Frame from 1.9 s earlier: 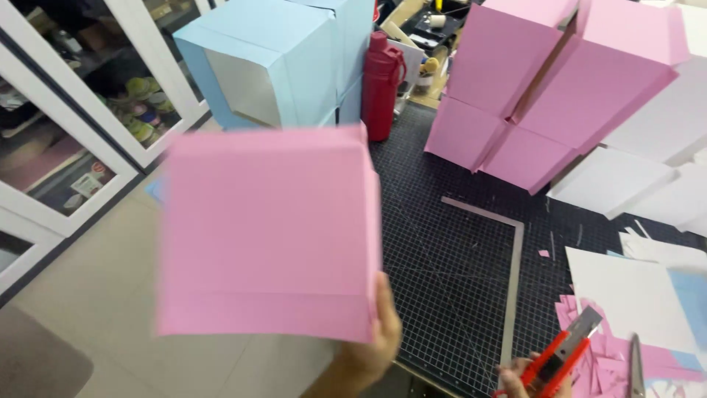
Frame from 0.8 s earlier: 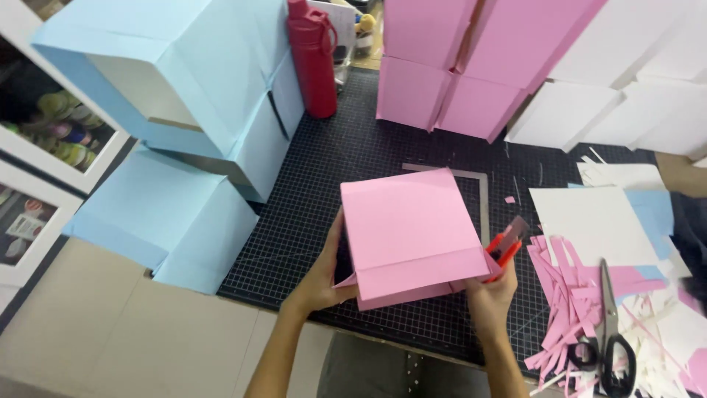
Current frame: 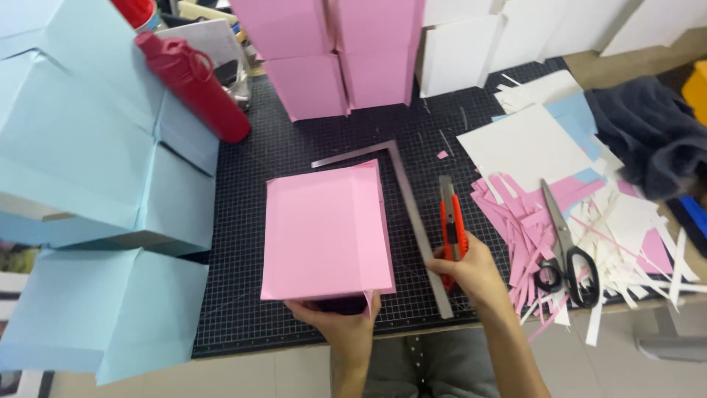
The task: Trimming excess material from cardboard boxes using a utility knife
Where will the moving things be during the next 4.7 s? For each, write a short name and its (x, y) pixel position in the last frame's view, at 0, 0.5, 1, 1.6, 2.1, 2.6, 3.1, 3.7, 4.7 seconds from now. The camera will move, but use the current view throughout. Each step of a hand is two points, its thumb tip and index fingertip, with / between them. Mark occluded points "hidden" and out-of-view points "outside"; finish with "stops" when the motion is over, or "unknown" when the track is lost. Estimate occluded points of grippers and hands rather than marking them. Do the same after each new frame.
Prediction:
pink cardboard box: (327, 234) (364, 238) (374, 223) (367, 224) (374, 222) (372, 227) (363, 221) (375, 242) (360, 240)
red utility knife: (452, 230) (439, 229) (448, 230) (453, 188) (439, 205) (444, 328) (495, 264) (444, 255) (439, 242)
L-shaped metal ruler: (407, 193) (422, 170) (431, 147) (432, 173) (438, 168) (432, 153) (432, 206) (432, 202) (414, 216)
left hand: (376, 288)/(282, 293) (418, 299)/(320, 297) (420, 283)/(345, 276) (419, 292)/(347, 270) (425, 283)/(352, 267) (379, 281)/(372, 256) (421, 298)/(328, 289) (409, 312)/(311, 263) (407, 293)/(318, 289)
right hand: (426, 264)/(441, 249) (423, 264)/(437, 255) (432, 257)/(440, 254) (443, 208)/(442, 205) (423, 230)/(439, 193) (454, 350)/(440, 321) (461, 281)/(479, 274) (416, 280)/(433, 250) (417, 274)/(424, 245)

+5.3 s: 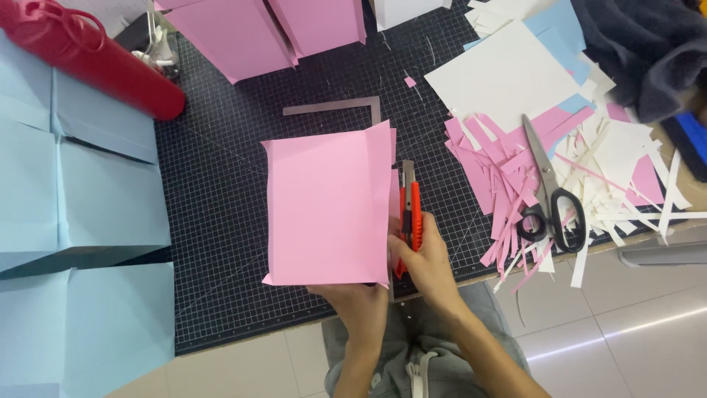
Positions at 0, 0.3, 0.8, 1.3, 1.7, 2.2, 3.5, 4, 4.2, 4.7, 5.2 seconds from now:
pink cardboard box: (329, 208) (332, 207) (335, 207) (335, 206) (329, 205) (303, 233) (323, 229) (326, 230) (328, 229) (328, 226) (319, 226)
red utility knife: (410, 213) (406, 215) (409, 258) (412, 303) (479, 244) (464, 219) (398, 216) (390, 205) (395, 237) (406, 320) (474, 258)
L-shaped metal ruler: (376, 115) (375, 113) (373, 113) (372, 116) (372, 117) (406, 172) (362, 119) (361, 123) (358, 126) (363, 135) (360, 130)
pink paper strip: (394, 193) hidden hidden hidden (432, 177) hidden hidden hidden hidden hidden hidden
pink paper strip: hidden hidden hidden hidden hidden hidden hidden hidden hidden (390, 235) (437, 187)
left hand: (377, 262)/(315, 259) (375, 269)/(328, 252) (379, 269)/(326, 249) (380, 267)/(320, 260) (389, 271)/(292, 277) (334, 322)/(234, 295) (375, 284)/(308, 287) (385, 272)/(330, 259) (381, 269)/(322, 259) (379, 278)/(310, 280) (376, 277)/(299, 285)
right hand: (391, 239)/(403, 226) (408, 226)/(416, 198) (390, 218)/(388, 175) (424, 325)/(408, 289) (487, 249)/(476, 221) (425, 250)/(448, 227) (383, 244)/(403, 220) (384, 229)/(399, 198) (386, 237)/(396, 200) (410, 355)/(410, 299) (473, 283)/(476, 237)

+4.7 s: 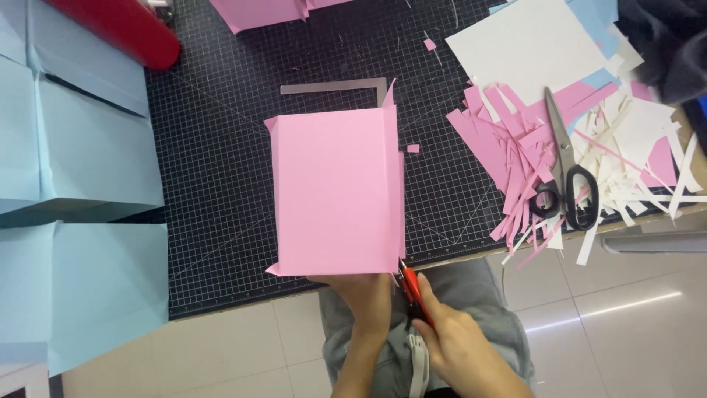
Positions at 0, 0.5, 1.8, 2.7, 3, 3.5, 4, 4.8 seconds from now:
pink cardboard box: (336, 191) (328, 190) (314, 194) (332, 190) (338, 190) (337, 189) (329, 189) (314, 201)
red utility knife: (412, 291) (484, 231) (406, 190) (410, 169) (420, 209) (437, 279) (465, 206) (412, 124)
L-shaped metal ruler: (381, 94) (387, 90) (405, 124) (382, 78) (376, 80) (379, 80) (383, 87) (358, 110)
pink paper strip: (401, 205) (452, 157) hidden hidden hidden hidden hidden hidden
left hand: (387, 248)/(315, 248) (384, 247)/(304, 251) (363, 254)/(289, 245) (390, 253)/(329, 236) (391, 246)/(350, 229) (399, 246)/(334, 236) (394, 248)/(302, 249) (382, 259)/(283, 262)
right hand: (414, 326)/(416, 271) (482, 256)/(487, 211) (381, 221)/(394, 205) (410, 182)/(419, 150) (399, 188)/(393, 157) (446, 292)/(424, 263) (466, 226)/(461, 191) (406, 163)/(415, 143)

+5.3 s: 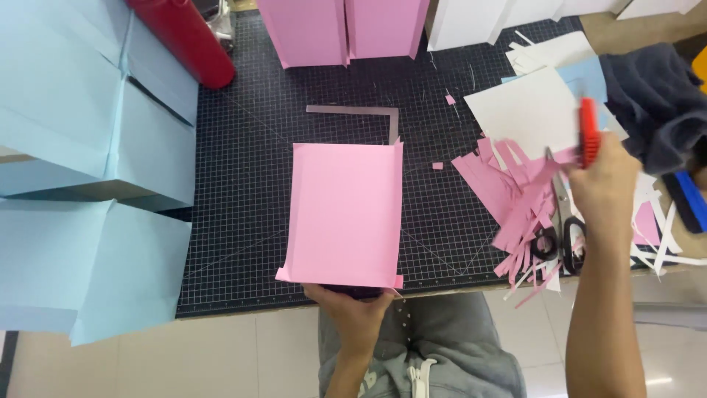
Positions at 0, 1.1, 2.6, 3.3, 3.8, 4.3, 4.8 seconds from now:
pink cardboard box: (345, 214) (420, 252) (332, 264) (335, 205) (332, 207) (345, 202) (355, 209)
red utility knife: (588, 130) (532, 214) (468, 219) (445, 204) (436, 202) (438, 206) (431, 199)
L-shaped metal ruler: (394, 127) (394, 127) (432, 166) (410, 168) (399, 143) (408, 156) (406, 146)
left hand: (399, 283)/(305, 267) (348, 353)/(313, 276) (326, 358)/(259, 269) (385, 268)/(285, 258) (390, 263)/(290, 272) (407, 254)/(308, 273) (415, 268)/(312, 272)
right hand: (570, 164)/(587, 153) (489, 250)/(489, 220) (434, 243)/(448, 234) (417, 237)/(433, 220) (405, 225)/(416, 206) (411, 230)/(420, 209) (411, 225)/(417, 205)

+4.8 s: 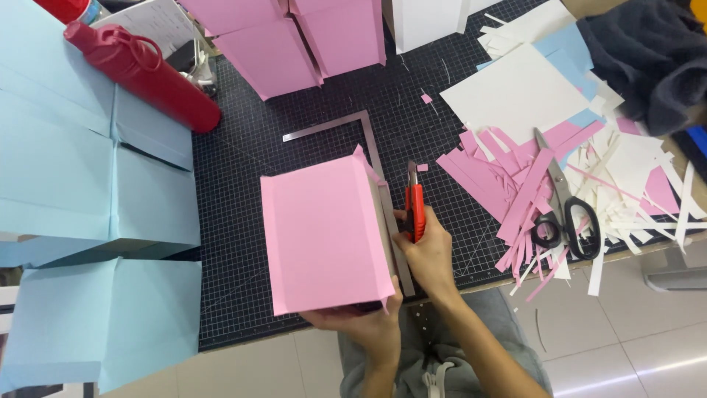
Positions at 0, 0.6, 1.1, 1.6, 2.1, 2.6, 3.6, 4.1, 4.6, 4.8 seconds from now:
pink cardboard box: (327, 234) (336, 214) (336, 219) (338, 217) (344, 221) (342, 218) (304, 238) (322, 250) (328, 236) (336, 226)
red utility knife: (414, 207) (410, 208) (434, 240) (426, 208) (397, 187) (427, 309) (453, 233) (402, 246) (399, 234) (406, 221)
L-shaped metal ruler: (376, 160) (384, 157) (382, 156) (384, 152) (378, 126) (377, 126) (402, 191) (383, 183) (395, 158) (387, 160)
left hand: (394, 284)/(294, 302) (398, 263)/(319, 268) (389, 270)/(361, 254) (400, 278)/(337, 258) (397, 283)/(396, 277) (396, 262)/(380, 253) (354, 323)/(253, 309) (396, 314)/(281, 326) (370, 287)/(281, 283) (384, 276)/(300, 278)
right hand: (398, 236)/(402, 214) (407, 237)/(407, 216) (419, 261)/(422, 251) (415, 224)/(430, 193) (398, 213)/(402, 168) (436, 339)/(430, 289) (424, 265)/(436, 246) (383, 274)/(394, 257) (378, 268)/(396, 237) (388, 250)/(405, 219)

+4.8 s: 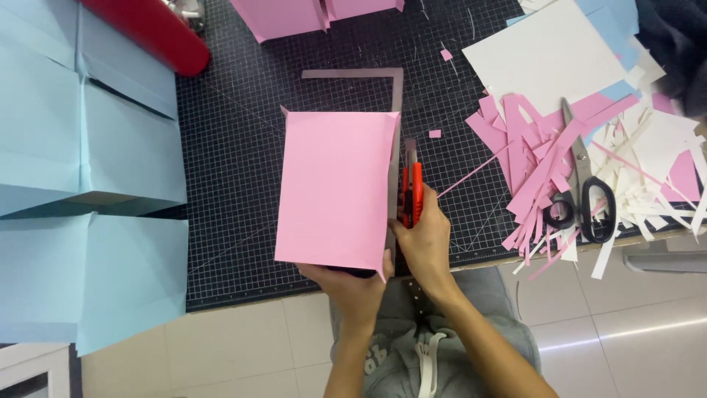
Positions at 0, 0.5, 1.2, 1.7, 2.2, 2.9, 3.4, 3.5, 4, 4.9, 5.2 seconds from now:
pink cardboard box: (337, 191) (337, 184) (340, 183) (327, 191) (327, 213) (311, 170) (323, 169) (332, 175) (347, 181) (352, 175) (353, 175)
red utility knife: (411, 190) (408, 181) (411, 284) (436, 224) (435, 227) (399, 205) (411, 205) (418, 202) (415, 183) (434, 175) (431, 152)
L-shaped metal ruler: (397, 122) (383, 88) (382, 88) (398, 127) (393, 136) (393, 109) (396, 116) (398, 117) (404, 87) (400, 74) (400, 75)
left hand: (386, 248)/(295, 246) (386, 247)/(337, 233) (392, 247)/(328, 244) (398, 269)/(290, 273) (373, 272)/(288, 227) (361, 232)/(253, 211) (380, 240)/(276, 219) (383, 240)/(286, 233) (397, 233)/(315, 231) (402, 227)/(330, 209) (403, 226)/(351, 204)
right hand: (389, 220)/(410, 188) (401, 214)/(410, 173) (412, 318)/(414, 269) (406, 246)/(424, 228) (408, 252)/(422, 220) (374, 233)/(395, 198) (383, 233)/(405, 201) (388, 229)/(413, 203) (405, 218)/(418, 177) (414, 189)/(426, 169) (431, 170)/(435, 138)

